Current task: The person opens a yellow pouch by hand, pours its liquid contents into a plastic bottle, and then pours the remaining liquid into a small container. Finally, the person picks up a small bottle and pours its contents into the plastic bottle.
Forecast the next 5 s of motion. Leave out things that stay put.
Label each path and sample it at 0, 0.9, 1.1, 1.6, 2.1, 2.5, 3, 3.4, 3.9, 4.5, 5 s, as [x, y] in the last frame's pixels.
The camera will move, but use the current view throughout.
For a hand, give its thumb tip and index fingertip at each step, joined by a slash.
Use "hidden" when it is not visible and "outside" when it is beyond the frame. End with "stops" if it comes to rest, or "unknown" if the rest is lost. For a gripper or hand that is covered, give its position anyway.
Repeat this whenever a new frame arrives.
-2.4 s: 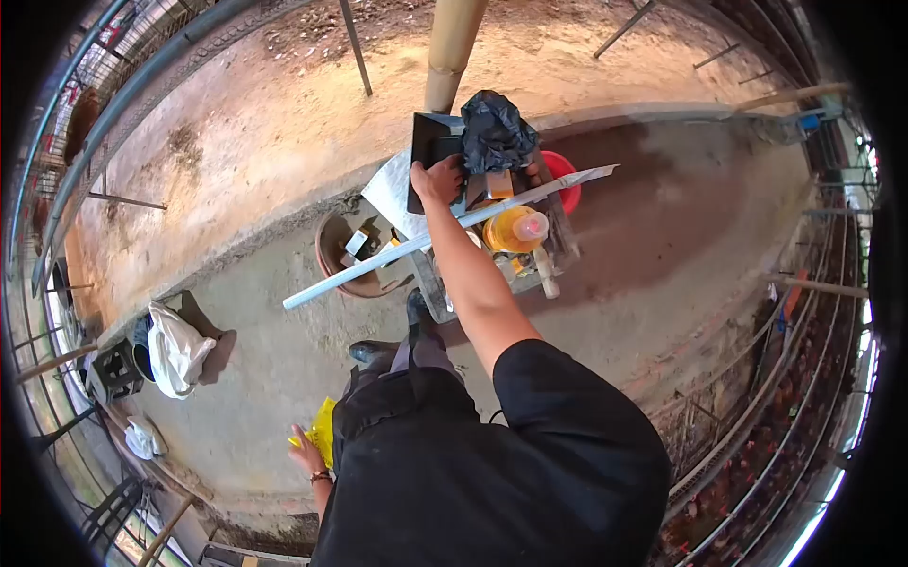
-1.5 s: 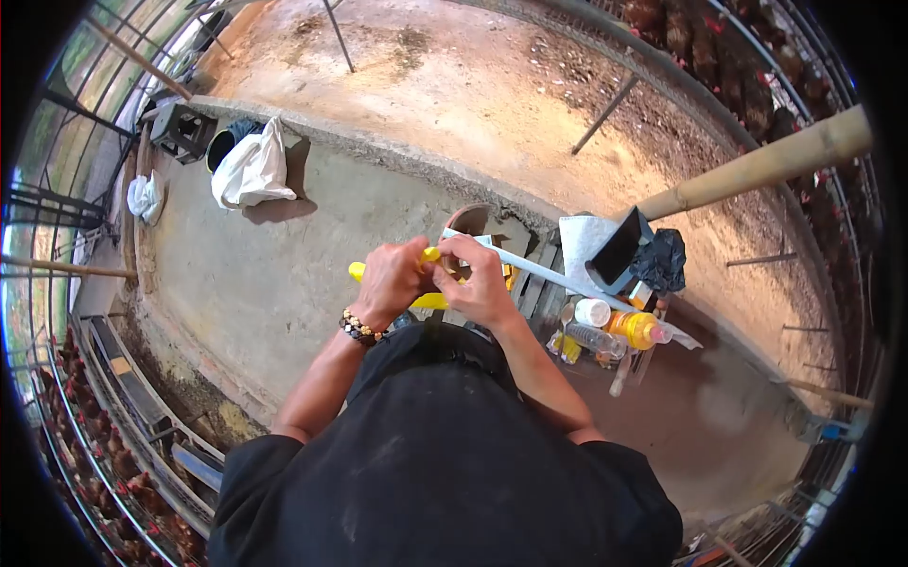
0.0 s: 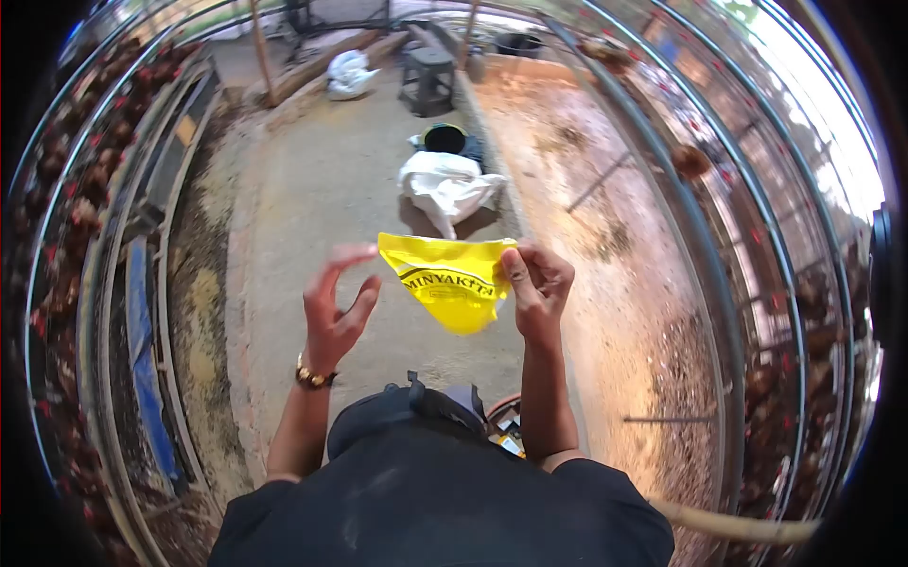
yellow Minyakita oil pouch: [451, 281] [311, 44] [302, 36] [309, 15] outside outside outside outside outside outside outside
left hand: [379, 280]/[371, 250] [313, 36]/[307, 39] [303, 29]/[299, 33] [312, 9]/[309, 11] outside outside outside outside outside outside outside
right hand: [508, 251]/[500, 263] [318, 36]/[317, 39] [305, 27]/[305, 32] [316, 12]/[315, 16] outside outside outside outside outside outside outside

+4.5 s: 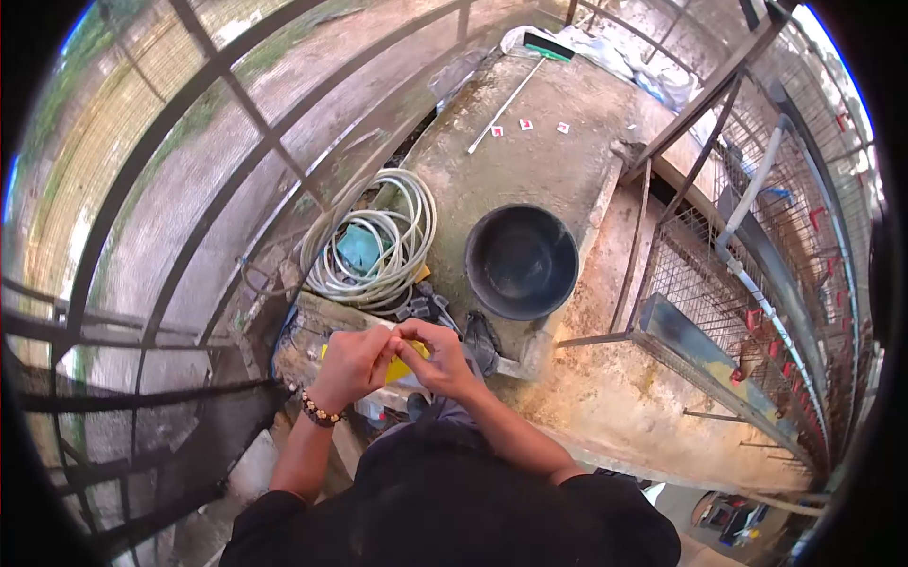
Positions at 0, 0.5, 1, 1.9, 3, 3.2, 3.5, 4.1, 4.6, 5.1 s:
yellow Minyakita oil pouch: [393, 363] [497, 131] [526, 48] outside [723, 19] [742, 24] [770, 20] hidden hidden hidden
left hand: [398, 343]/[383, 351] [502, 117]/[487, 121] [536, 43]/[530, 42] outside [733, 23]/[733, 26] [749, 25]/[748, 26] [778, 17]/[779, 19] unknown
right hand: [393, 343]/[394, 339] [495, 127]/[496, 126] [534, 51]/[530, 51] outside [734, 26]/[732, 27] [749, 30]/[748, 31] [778, 21]/[778, 22] unknown

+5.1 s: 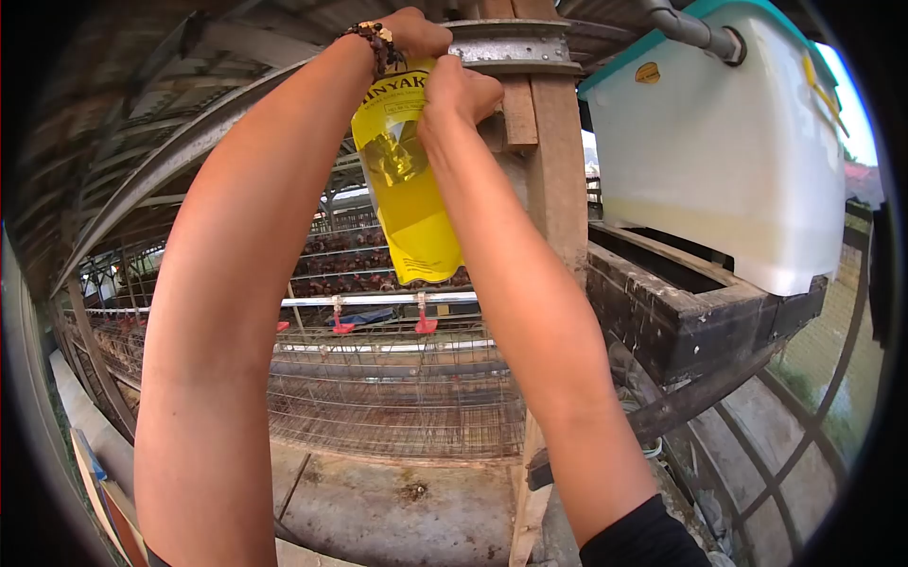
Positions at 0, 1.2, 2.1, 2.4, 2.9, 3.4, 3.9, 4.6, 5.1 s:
yellow Minyakita oil pouch: [406, 176] [349, 182] [363, 178] [340, 183] [372, 228] [401, 366] [483, 519] [602, 555] [656, 520]
left hand: [437, 49]/[416, 57] [399, 67]/[394, 59] [407, 64]/[388, 62] [383, 70]/[385, 62] [368, 85]/[382, 100] [407, 239]/[430, 252] [492, 447]/[468, 458] [641, 517]/[624, 525] [680, 482]/[666, 486]
right hand: [448, 65]/[438, 77] [397, 82]/[390, 82] [414, 82]/[403, 82] [395, 85]/[384, 83] [403, 113]/[395, 130] [433, 261]/[436, 266] [499, 449]/[499, 450] [637, 523]/[633, 525] [671, 492]/[667, 498]

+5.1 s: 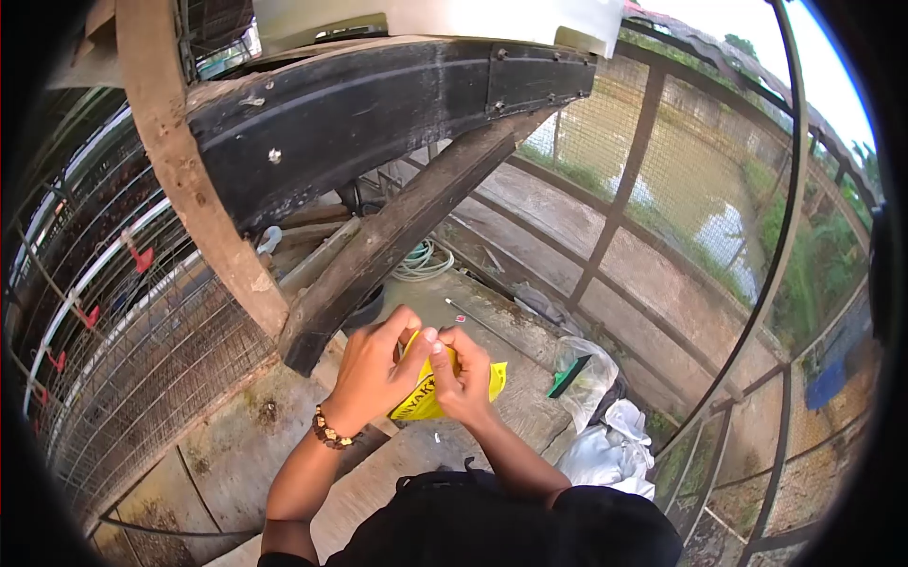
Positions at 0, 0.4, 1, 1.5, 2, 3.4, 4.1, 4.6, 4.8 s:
yellow Minyakita oil pouch: [430, 386] [449, 367] [578, 182] [574, 165] [553, 145] [544, 177] [544, 170] [546, 190] [575, 218]
left hand: [430, 333]/[415, 343] [476, 297]/[462, 307] [565, 161]/[569, 128] [561, 154]/[566, 108] [555, 139]/[559, 107] [535, 149]/[537, 124] [539, 148]/[539, 127] [540, 168]/[545, 134] [570, 196]/[555, 148]
right hand: [433, 342]/[433, 349] [474, 309]/[473, 320] [567, 128]/[561, 141] [563, 113]/[555, 124] [559, 110]/[549, 120] [534, 126]/[529, 138] [533, 125]/[530, 134] [537, 142]/[532, 156] [571, 176]/[561, 192]

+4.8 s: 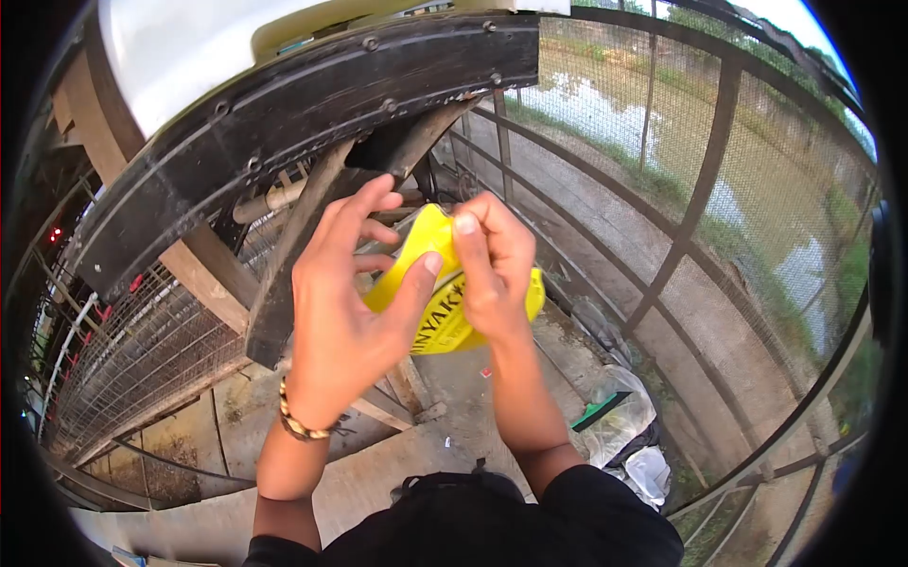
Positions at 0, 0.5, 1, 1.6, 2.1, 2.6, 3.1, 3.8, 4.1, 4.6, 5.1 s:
yellow Minyakita oil pouch: [443, 291] [438, 370] [487, 328] [450, 368] [430, 399] [420, 406] [411, 459] [277, 489] [302, 476] [399, 457] [448, 415]
left hand: [421, 259]/[396, 184] [443, 294]/[451, 284] [417, 321]/[416, 309] [449, 332]/[456, 314] [434, 359]/[436, 352] [411, 380]/[417, 368] [403, 554]/[406, 544] [271, 532]/[279, 534] outside/[303, 555] [388, 564]/[394, 540] [470, 380]/[481, 373]
right hand: [462, 218]/[455, 240] [470, 301]/[475, 317] [551, 260]/[536, 278] [482, 305]/[479, 318] [446, 336]/[458, 340] [446, 380]/[457, 384] [430, 521]/[438, 519] [303, 558]/[317, 532] [329, 556]/[335, 530] [446, 542]/[462, 523] [496, 388]/[499, 402]

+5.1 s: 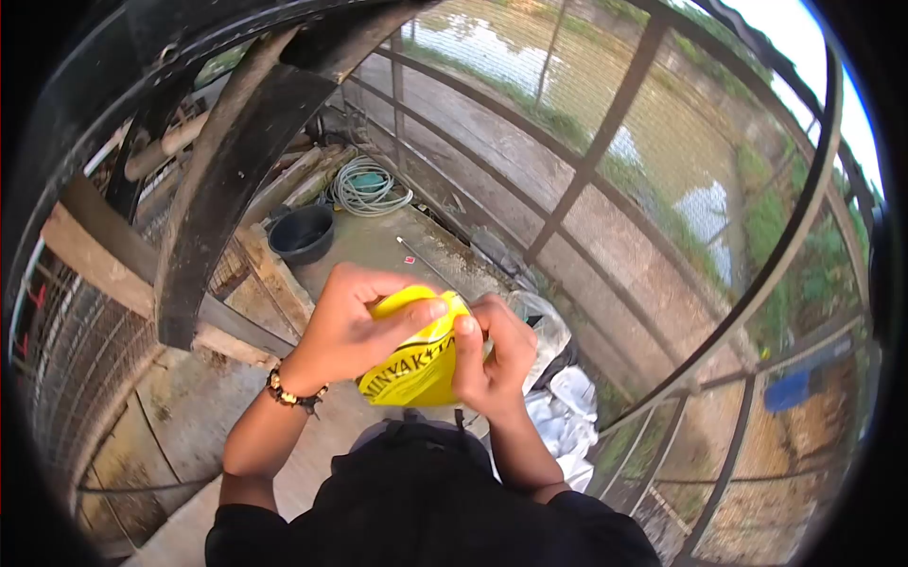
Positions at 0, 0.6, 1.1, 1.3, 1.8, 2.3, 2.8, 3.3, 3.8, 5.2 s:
yellow Minyakita oil pouch: [414, 357] [419, 314] [472, 261] [500, 237] [458, 193] [411, 150] [370, 105] [339, 82] [323, 80] [245, 72]
left hand: [435, 311]/[442, 303] [435, 278]/[428, 286] [477, 236]/[477, 240] [481, 216]/[476, 217] [447, 185]/[438, 184] [399, 143]/[397, 150] [365, 100]/[363, 101] [343, 75]/[343, 74] [325, 71]/[326, 71] [248, 68]/[247, 67]
right hand: [462, 317]/[465, 331] [449, 294]/[458, 303] [477, 246]/[478, 251] [479, 226]/[481, 228] [440, 197]/[445, 198] [397, 160]/[403, 157] [367, 112]/[369, 108] [346, 80]/[347, 76] [330, 74]/[335, 74] [250, 68]/[250, 69]

